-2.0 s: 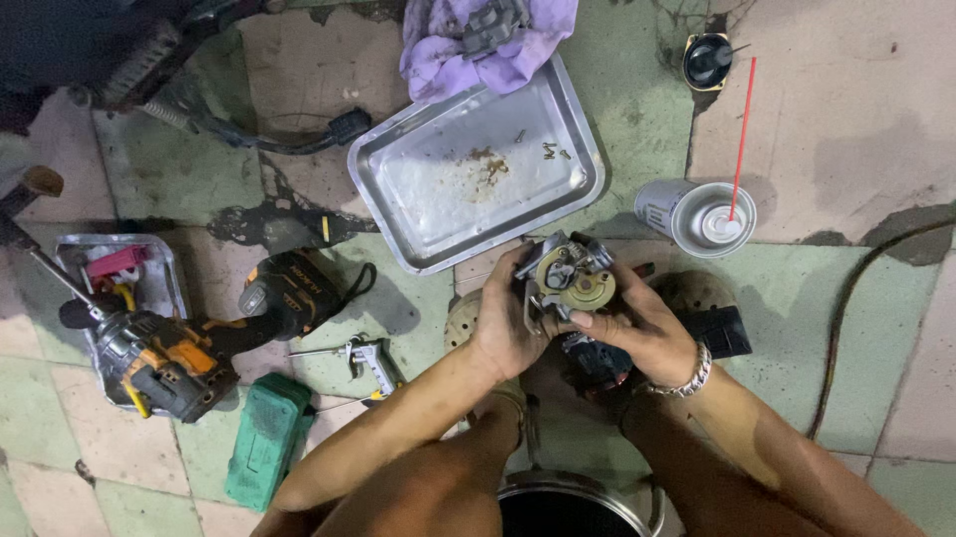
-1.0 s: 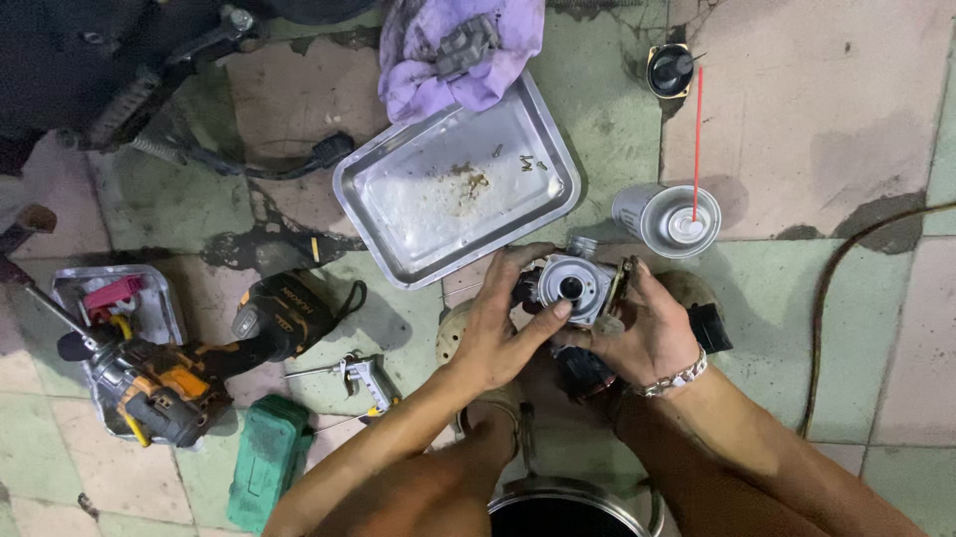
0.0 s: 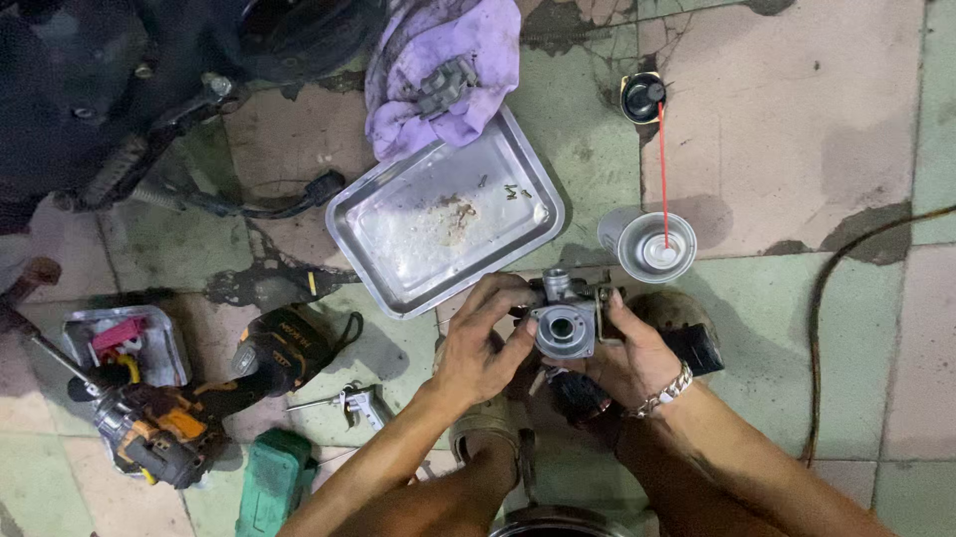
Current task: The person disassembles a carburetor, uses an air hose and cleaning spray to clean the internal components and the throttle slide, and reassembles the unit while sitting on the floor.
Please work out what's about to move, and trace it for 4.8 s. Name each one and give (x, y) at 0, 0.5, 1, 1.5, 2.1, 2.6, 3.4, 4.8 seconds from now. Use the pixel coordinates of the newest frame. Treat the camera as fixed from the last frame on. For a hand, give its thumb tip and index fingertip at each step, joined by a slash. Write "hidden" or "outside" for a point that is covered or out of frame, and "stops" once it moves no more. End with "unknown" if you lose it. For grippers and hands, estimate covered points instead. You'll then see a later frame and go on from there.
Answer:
metal carburetor body: (569, 321) (573, 317) (558, 346) (549, 333) (551, 328) (557, 341) (575, 322) (572, 320)
gray carburetor float bowl: (444, 85) (444, 85) (449, 89) (506, 252) (466, 254) (494, 266) (548, 318) (561, 323)
left hand: (538, 323)/(536, 298) (516, 287)/(516, 274) (463, 97)/(423, 91) (472, 261)/(505, 249) (420, 254)/(471, 239) (447, 259)/(501, 249) (538, 357)/(549, 284) (543, 372)/(545, 275)
right hand: (616, 290)/(557, 300) (616, 301)/(573, 302) (575, 404)/(569, 285) (566, 390)/(596, 259) (559, 393)/(582, 276) (553, 407)/(569, 288) (569, 377)/(596, 274) (564, 381)/(607, 254)

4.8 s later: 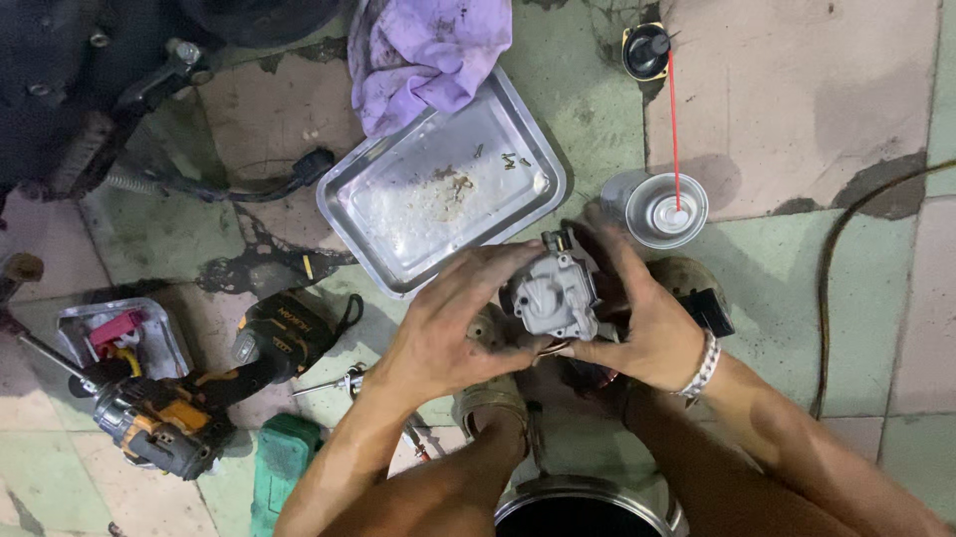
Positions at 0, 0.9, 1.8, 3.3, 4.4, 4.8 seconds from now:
gray carburetor float bowl: (553, 295) (563, 316) (569, 321) (559, 306) (541, 291) (550, 300)
left hand: (538, 349)/(528, 247) (540, 367)/(542, 288) (546, 372)/(522, 279) (551, 356)/(533, 264) (541, 339)/(518, 254) (537, 349)/(531, 254)
right hand: (564, 353)/(599, 215) (589, 354)/(568, 257) (598, 360)/(579, 252) (606, 268)/(580, 255) (591, 254)/(558, 262) (592, 264)/(557, 256)

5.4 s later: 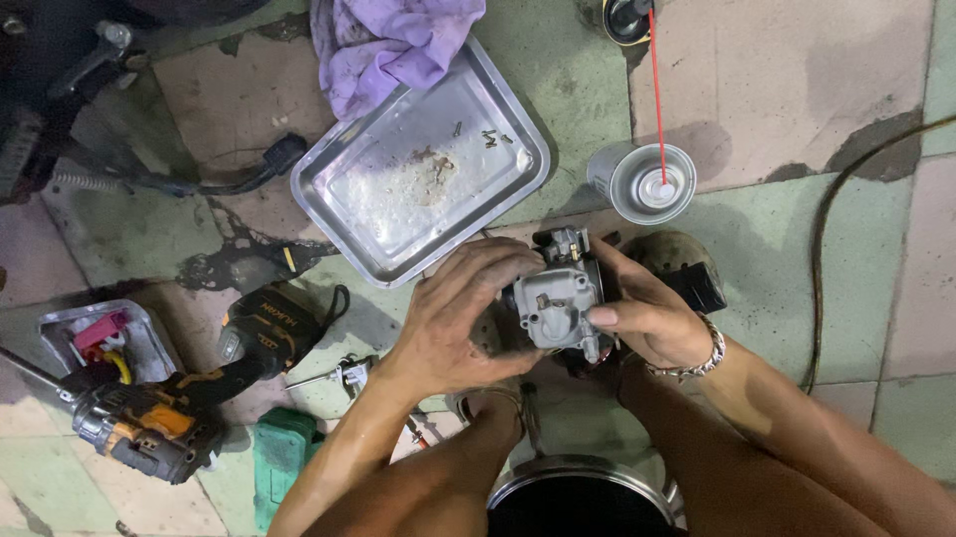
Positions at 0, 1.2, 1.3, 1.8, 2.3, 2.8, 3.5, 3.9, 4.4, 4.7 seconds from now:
metal carburetor body: (562, 294) (571, 282) (573, 281) (572, 283) (571, 285) (571, 284) (577, 271) (580, 269) (578, 268) (571, 271)
gray carburetor float bowl: (554, 309) (565, 298) (567, 294) (565, 297) (569, 298) (567, 298) (577, 284) (583, 267) (579, 249) (566, 274)
small metal screw: hidden hidden hidden hidden hidden (487, 134) (538, 295) (563, 322) (549, 300) (539, 302)
left hand: (543, 349)/(533, 259) (502, 274)/(502, 260) (514, 291)/(511, 275) (521, 282)/(510, 266) (512, 253)/(509, 237) (481, 142)/(482, 131) (526, 298)/(524, 301) (547, 329)/(546, 311) (534, 304)/(534, 302) (526, 305)/(528, 297)
right hand: (598, 316)/(563, 238) (596, 322)/(572, 239) (595, 319)/(574, 237) (586, 327)/(568, 244) (593, 307)/(570, 243) (597, 306)/(575, 241) (603, 287)/(587, 232) (618, 256)/(586, 248) (620, 226)/(585, 228) (588, 266)/(564, 239)

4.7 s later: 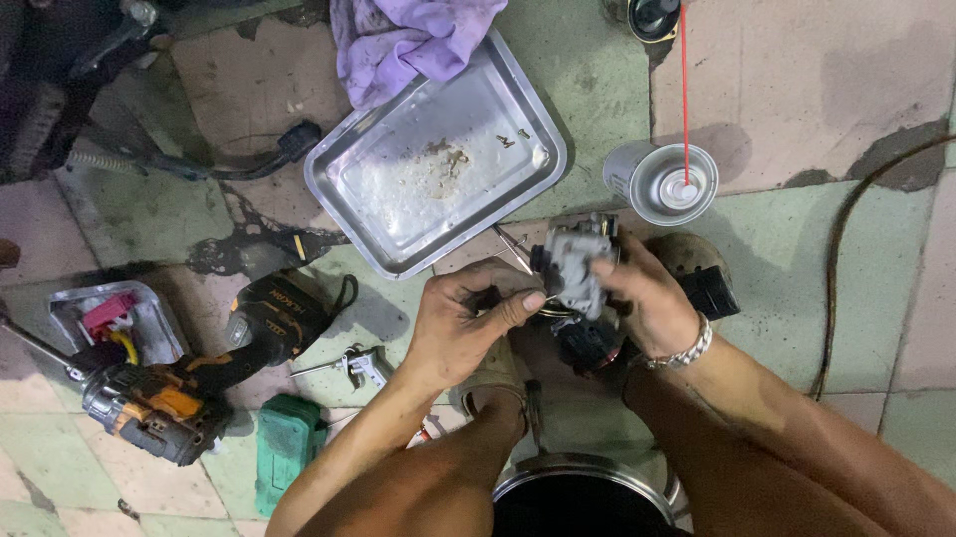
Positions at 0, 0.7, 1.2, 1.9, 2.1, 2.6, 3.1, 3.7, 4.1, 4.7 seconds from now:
metal carburetor body: (581, 267) (579, 270) (577, 275) (578, 277) (580, 273) (581, 267) (572, 278) (573, 287) (569, 281) (580, 256)
gray carburetor float bowl: (577, 270) (555, 278) (556, 289) (561, 292) (566, 282) (566, 275) (547, 292) (550, 298) (551, 293) (571, 256)
left hand: (536, 300)/(538, 292) (533, 307)/(531, 301) (530, 313)/(528, 302) (519, 304)/(512, 291) (520, 302)/(518, 291) (534, 298)/(531, 285) (553, 290)/(550, 268) (554, 291)/(539, 254) (523, 271)/(520, 259) (544, 305)/(542, 294)
right hand: (600, 262)/(575, 235) (550, 320)/(591, 219) (553, 333)/(589, 229) (567, 321)/(588, 232) (588, 291)/(590, 224) (589, 282)/(587, 224) (556, 314)/(582, 237) (564, 315)/(569, 244) (573, 304)/(573, 244) (607, 261)/(599, 212)

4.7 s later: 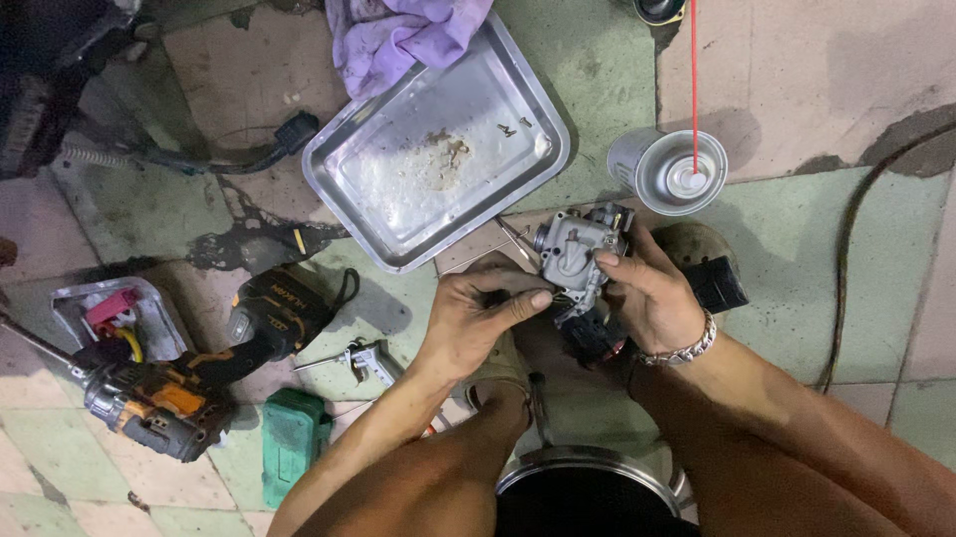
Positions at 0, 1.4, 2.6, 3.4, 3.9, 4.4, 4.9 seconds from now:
metal carburetor body: (583, 255) (576, 255) (575, 269) (521, 269) (473, 259) (467, 221) (468, 225)
gray carburetor float bowl: (574, 255) (572, 260) (558, 285) (519, 284) (476, 272) (481, 231) (481, 238)
black and red cordless drill: (597, 334) (597, 334) (597, 334) (570, 301) (658, 367) (735, 393) (705, 381)
small metal screw: (524, 121) (519, 123) (523, 262) hidden hidden hidden hidden
left hand: (546, 304)/(544, 293) (525, 131)/(515, 116) (517, 281)/(516, 265) (534, 324)/(506, 229) (495, 300)/(450, 228) (519, 248)/(424, 199) (518, 260)/(441, 204)
right hand: (610, 260)/(603, 211) (605, 268)/(591, 218) (575, 316)/(585, 227) (610, 349)/(588, 217) (738, 350)/(701, 281) (749, 339)/(740, 277) (719, 376)/(712, 316)

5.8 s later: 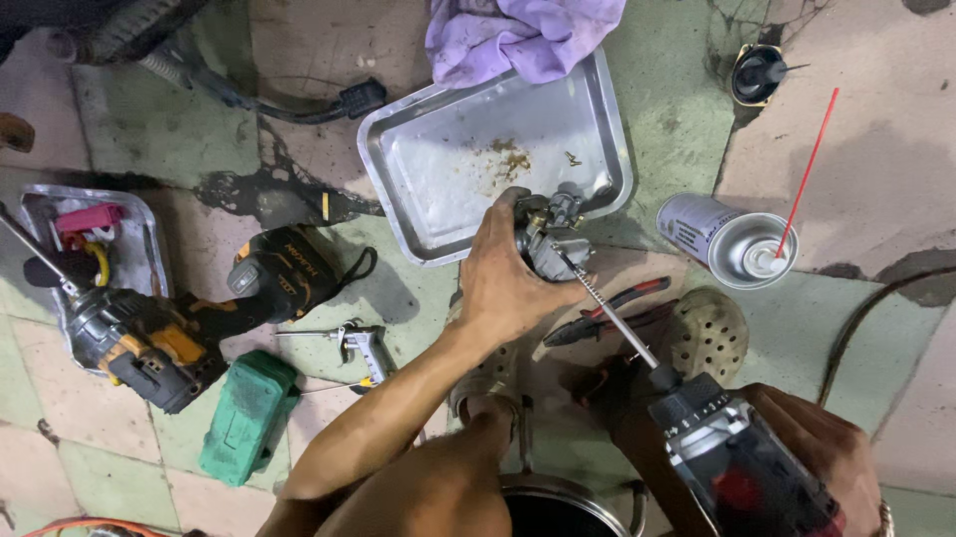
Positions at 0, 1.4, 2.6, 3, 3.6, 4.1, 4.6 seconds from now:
metal carburetor body: (550, 233) (527, 224) (530, 243) (519, 215) (527, 209) (529, 208) (542, 210)
gray carburetor float bowl: (560, 257) (535, 240) (536, 260) (522, 217) (531, 214) (533, 213) (548, 225)
black and red cordless drill: (739, 465) (763, 459) (692, 471) (725, 456) (724, 451) (728, 453) (687, 458)
left hand: (587, 289)/(512, 195) (563, 267)/(504, 186) (553, 289)/(506, 195) (541, 222)/(501, 193) (560, 225)/(504, 185) (563, 227)/(510, 186) (587, 252)/(512, 172)
right hand: (723, 456)/(725, 415) (737, 462)/(739, 413) (730, 480)/(736, 389) (722, 480)/(728, 423) (721, 472)/(719, 414) (726, 473)/(723, 414) (729, 487)/(726, 391)

